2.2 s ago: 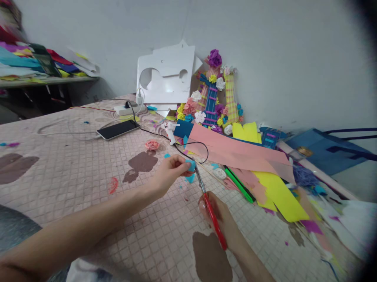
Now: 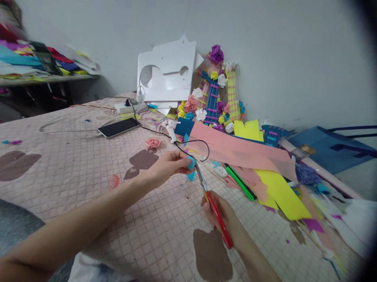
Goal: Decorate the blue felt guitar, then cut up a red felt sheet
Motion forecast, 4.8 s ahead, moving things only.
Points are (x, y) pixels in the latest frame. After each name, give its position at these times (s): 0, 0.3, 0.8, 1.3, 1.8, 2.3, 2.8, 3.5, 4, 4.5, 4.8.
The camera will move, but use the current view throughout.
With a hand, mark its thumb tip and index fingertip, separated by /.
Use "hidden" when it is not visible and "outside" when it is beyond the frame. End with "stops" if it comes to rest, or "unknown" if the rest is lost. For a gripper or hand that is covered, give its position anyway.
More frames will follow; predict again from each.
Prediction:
red and yellow scissors: (211, 201) (211, 201) (212, 200) (212, 201) (212, 201) (212, 200) (224, 188) (216, 192) (211, 198) stops
small round light-blue felt piece: (192, 163) (192, 163) (190, 163) (190, 163) (190, 164) (190, 163) (202, 182) (195, 166) (193, 161) stops
left hand: (194, 162)/(187, 163) (195, 161)/(187, 163) (194, 162)/(186, 162) (194, 163)/(186, 163) (193, 163)/(187, 163) (192, 163)/(185, 163) (206, 183)/(198, 186) (200, 168)/(190, 169) (197, 164)/(188, 166) stops
right hand: (200, 202)/(208, 210) (199, 203)/(208, 209) (200, 204)/(209, 211) (201, 205)/(207, 210) (202, 204)/(209, 210) (202, 204)/(210, 211) (203, 190)/(209, 188) (208, 192)/(204, 197) (199, 200)/(203, 205) (198, 198)/(207, 206) (198, 199)/(207, 206)

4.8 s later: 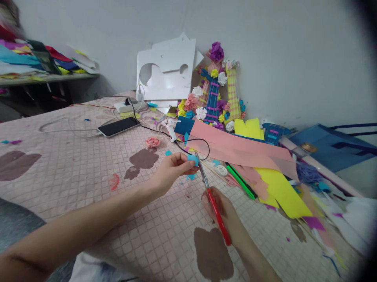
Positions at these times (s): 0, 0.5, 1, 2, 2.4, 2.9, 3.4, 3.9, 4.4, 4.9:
red and yellow scissors: (211, 196) (211, 195) (217, 190) (218, 192) (219, 193) (220, 191) (229, 187) (230, 186) stops
small round light-blue felt piece: (193, 160) (193, 160) (176, 148) (174, 160) stops
left hand: (197, 162)/(188, 164) (196, 163)/(188, 164) (177, 154)/(172, 154) (183, 188)/(183, 175) (187, 173)/(188, 166) (181, 161)/(190, 155) (180, 153)/(184, 150) (185, 160)/(187, 156) (194, 179)/(189, 178) (197, 196)/(193, 198)
right hand: (199, 198)/(208, 205) (200, 198)/(206, 204) (209, 194)/(218, 198) (217, 192)/(225, 195) (217, 193)/(225, 194) (220, 191)/(228, 191) (230, 189)/(236, 187) (236, 184)/(236, 182) (202, 200)/(202, 210) (210, 197)/(209, 203)

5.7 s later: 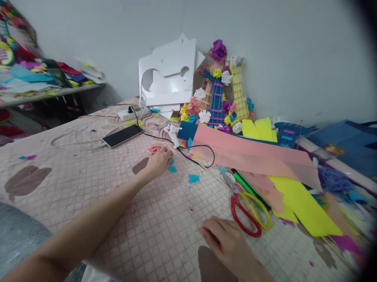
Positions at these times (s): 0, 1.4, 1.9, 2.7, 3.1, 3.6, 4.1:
long pink felt sheet: (252, 155) (252, 155) (252, 155) (252, 155) (244, 152) (244, 155) (242, 162)
small round light-blue felt piece: (171, 161) (173, 171) (181, 171) hidden hidden hidden hidden
left hand: (170, 160)/(173, 157) (173, 176)/(173, 170) (182, 173)/(182, 172) (178, 160)/(178, 162) stops
right hand: (204, 229)/(205, 234) (201, 267)/(180, 251) (195, 230)/(183, 223) (224, 192)/(214, 190) (238, 140)/(237, 134) (244, 146)/(239, 147) (245, 155)/(238, 155)

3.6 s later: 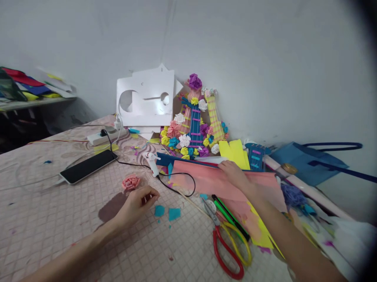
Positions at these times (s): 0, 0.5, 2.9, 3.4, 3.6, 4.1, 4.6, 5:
blue felt guitar: (256, 156) (256, 156) hidden (256, 174) (253, 182) (223, 209) (202, 228) (197, 225)
long pink felt sheet: (223, 180) (222, 188) outside stops
small round light-blue felt piece: (159, 211) (159, 211) (160, 212) (174, 208) hidden hidden hidden hidden
left hand: (157, 197)/(157, 199) (157, 197)/(157, 200) (157, 213)/(160, 208) (174, 214)/(176, 205) (177, 215)/(176, 210) (190, 195)/(191, 194) (180, 232)/(185, 222) (174, 227)/(178, 214)
right hand: (222, 170)/(218, 171) (224, 179)/(218, 178) unknown

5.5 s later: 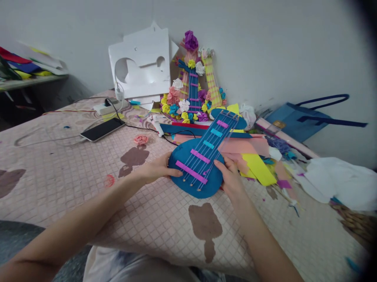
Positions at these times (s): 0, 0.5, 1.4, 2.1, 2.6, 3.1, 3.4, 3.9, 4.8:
blue felt guitar: (202, 156) (205, 155) (194, 165) (188, 166) (189, 168) (189, 170) (188, 173) (179, 180) (154, 190)
left hand: (185, 173)/(186, 157) (181, 158)/(186, 157) (181, 160)/(184, 157) (179, 161)/(182, 157) (178, 162)/(182, 158) (179, 163)/(184, 159) (180, 164)/(184, 160) (178, 169)/(183, 164) (156, 176)/(162, 174)
right hand: (214, 160)/(214, 153) (217, 159)/(217, 154) (208, 166)/(207, 158) (195, 183)/(195, 184) (257, 159)/(256, 158) (220, 164)/(212, 165) (207, 171)/(205, 172) (201, 173)/(198, 176) (189, 151)/(186, 151)

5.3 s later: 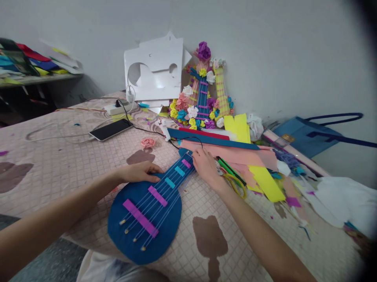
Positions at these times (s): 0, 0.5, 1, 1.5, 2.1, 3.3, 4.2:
left hand: (161, 182)/(167, 180) (161, 181)/(167, 180) (182, 159)/(183, 155) (182, 159)/(185, 155) (182, 159)/(185, 155) (190, 159)/(196, 155) (192, 151)/(195, 150)
right hand: (195, 158)/(192, 158) (197, 157)/(195, 159) (194, 160)/(191, 161) (187, 156)/(184, 155) (192, 152)/(190, 154) (201, 163)/(200, 162) (205, 152)/(207, 154)

